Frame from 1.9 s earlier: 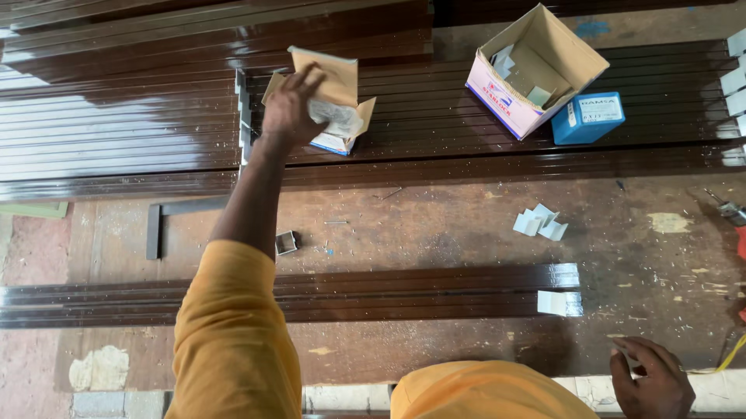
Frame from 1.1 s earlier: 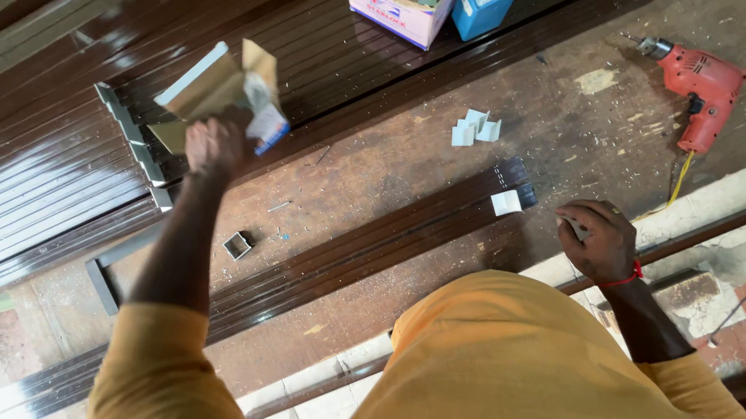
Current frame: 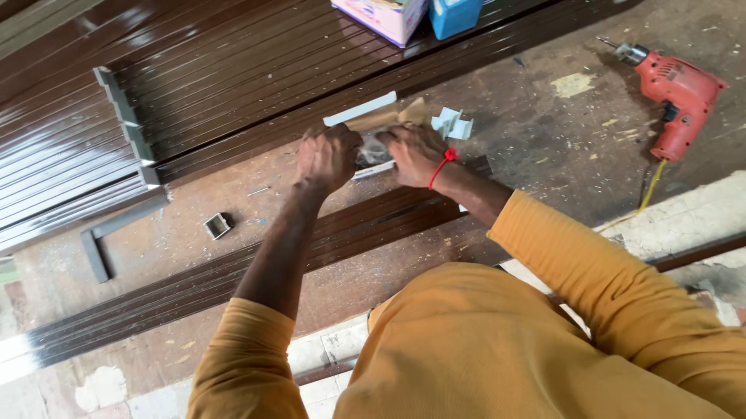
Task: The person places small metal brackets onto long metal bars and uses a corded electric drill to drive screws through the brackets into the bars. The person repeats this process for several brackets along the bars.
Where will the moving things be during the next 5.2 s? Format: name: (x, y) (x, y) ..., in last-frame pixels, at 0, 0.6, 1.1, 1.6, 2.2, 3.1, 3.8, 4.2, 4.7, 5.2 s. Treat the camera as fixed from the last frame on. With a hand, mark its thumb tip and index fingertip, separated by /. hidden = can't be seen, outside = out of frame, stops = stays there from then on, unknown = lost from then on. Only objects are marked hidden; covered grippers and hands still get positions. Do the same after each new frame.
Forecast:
small white and blue cardboard screw box: (373, 140) (376, 141) (373, 136) (372, 125) (376, 130) (314, 147) (275, 175) stops
small silver screw: hidden hidden hidden hidden hidden hidden (443, 131) (603, 32) hidden hidden
left hand: (356, 146)/(358, 144) (374, 159)/(367, 140) (345, 141)/(349, 127) (344, 149)/(346, 128) (350, 149)/(346, 123) (328, 172)/(310, 165) (420, 208)/(410, 191) (439, 213)/(433, 196) (440, 216)/(432, 200) (446, 220)/(434, 194)
right hand: (395, 164)/(380, 131) (403, 133)/(394, 135) (375, 139)/(379, 120) (355, 141)/(373, 148) (370, 144)/(370, 151) (398, 149)/(397, 140) (441, 126)/(436, 121) (578, 27)/(585, 16) (572, 40)/(574, 34) (556, 67)/(562, 62)

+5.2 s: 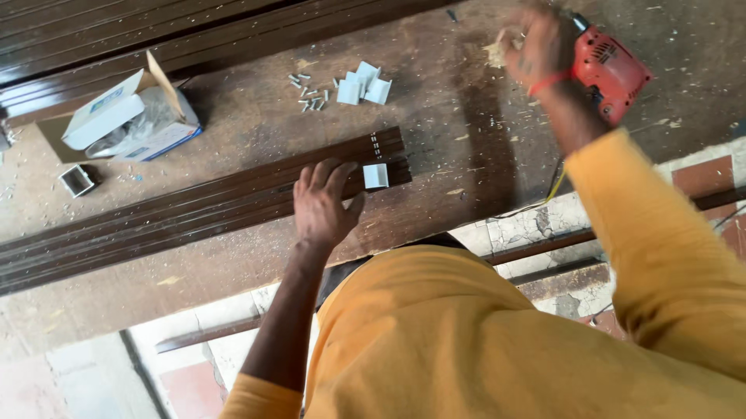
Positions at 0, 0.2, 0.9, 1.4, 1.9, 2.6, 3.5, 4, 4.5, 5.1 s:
small silver metal bracket: (375, 176) (375, 176) (377, 176) (381, 173) (395, 170) (401, 177) stops
left hand: (359, 192)/(348, 161) (372, 197)/(365, 160) (375, 191)/(367, 163) (377, 187)/(373, 161) (384, 193)/(373, 157) (403, 193)/(394, 163) (404, 193)/(395, 164) (403, 192)/(396, 164) (404, 192)/(396, 165) (397, 196)/(388, 160)
right hand: (494, 24)/(501, 20) (434, 132)/(435, 124) (415, 140)/(413, 131) (411, 150)/(409, 141) (401, 171)/(416, 150) (418, 167)/(423, 152) stops

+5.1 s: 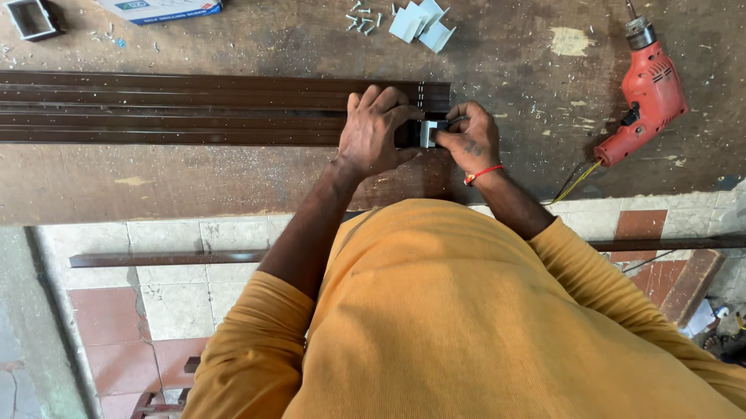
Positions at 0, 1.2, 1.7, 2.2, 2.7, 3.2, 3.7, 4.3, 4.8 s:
long brown metal bar: (210, 91) (210, 91) (210, 91) (210, 91) (210, 91) (210, 91) (210, 91) (202, 65) (233, 40)
right hand: (437, 133)/(447, 118) (433, 133)/(445, 120) (435, 135)/(446, 120) (435, 137)/(447, 122) (569, 85)/(584, 81) (588, 114)/(632, 86) (445, 125)/(425, 80) (436, 97)/(421, 60) (554, 83)/(583, 59)

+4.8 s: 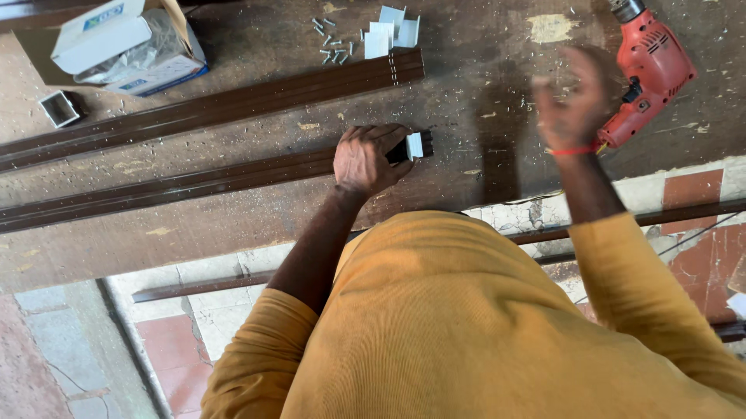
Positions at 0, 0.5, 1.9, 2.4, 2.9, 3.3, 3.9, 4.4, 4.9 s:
red corded electric drill: (653, 64) (649, 64) (618, 198) (513, 208) (492, 199) (464, 188) (457, 173) (448, 164) (506, 257)
small silver screw: hidden outside (451, 113) (427, 149) (425, 150) (421, 151) hidden hidden (416, 151)
left hand: (408, 164)/(406, 132) (404, 163)/(402, 132) (416, 167)/(413, 136) (416, 168)/(415, 137) (414, 166)/(414, 138) (413, 166)/(414, 139) (414, 168)/(413, 138) (415, 166)/(413, 136) (366, 180)/(371, 134)
right hand: (539, 74)/(564, 45) (603, 107)/(657, 85) (608, 251)/(630, 167) (516, 254)/(532, 180) (493, 237)/(508, 168) (480, 227)/(469, 157) (473, 203)/(454, 143) (469, 196)/(449, 137) (496, 293)/(525, 241)

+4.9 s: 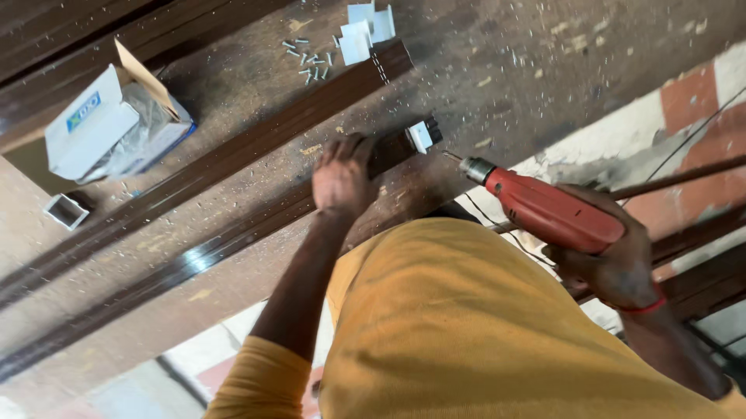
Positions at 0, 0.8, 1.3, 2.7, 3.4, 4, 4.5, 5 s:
red corded electric drill: (550, 214) (474, 223) (476, 228) (529, 238) (490, 247) (495, 262) (512, 235) (520, 223)
small silver screw: hidden hidden hidden hidden (373, 154) (351, 127) hidden hidden
left hand: (381, 179)/(372, 133) (355, 184)/(336, 143) (355, 184)/(336, 144) (348, 60)/(358, 52) (363, 151)/(374, 149) (344, 125)/(350, 129) (370, 164)/(362, 116) (370, 147)/(355, 121)
right hand: (550, 252)/(563, 192) (464, 254)/(490, 208) (466, 258)/(491, 210) (516, 273)/(550, 224) (486, 286)/(507, 226) (490, 313)/(515, 257) (501, 289)/(536, 232) (512, 284)/(532, 216)

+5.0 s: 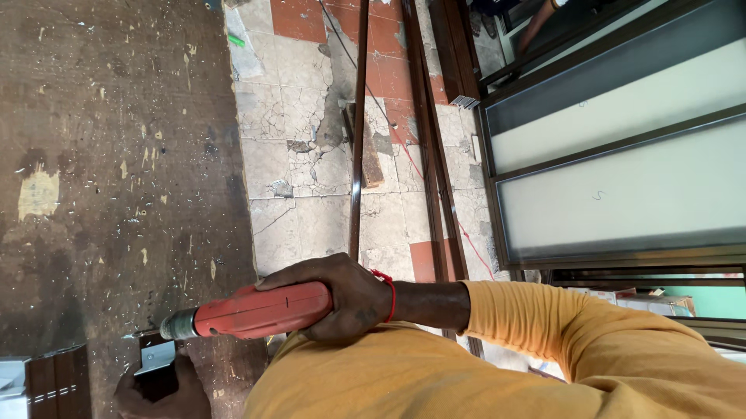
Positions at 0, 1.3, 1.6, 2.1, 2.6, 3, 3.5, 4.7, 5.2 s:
red corded electric drill: (259, 311) (244, 328) (226, 341) (194, 363) (118, 390) (171, 371) (189, 256) (123, 266) (141, 251)
small silver screw: hidden (163, 345) (149, 356) (131, 360) (92, 379) (132, 365) (160, 334) stops
small silver screw: hidden hidden hidden hidden hidden hidden hidden (8, 417) (32, 401)
left hand: (185, 359)/(143, 373) (195, 327)/(144, 351) (197, 331)/(147, 351) (171, 346)/(132, 352) (163, 348)/(132, 350) (176, 340)/(143, 346) outside outside outside/(28, 405)
right hand: (314, 339)/(262, 291) (293, 341)/(223, 310) (277, 346)/(201, 323) (225, 374)/(157, 346) (151, 395)/(78, 381) (208, 363)/(128, 370) (229, 253)/(162, 247) (173, 266)/(82, 247) (193, 254)/(112, 229)

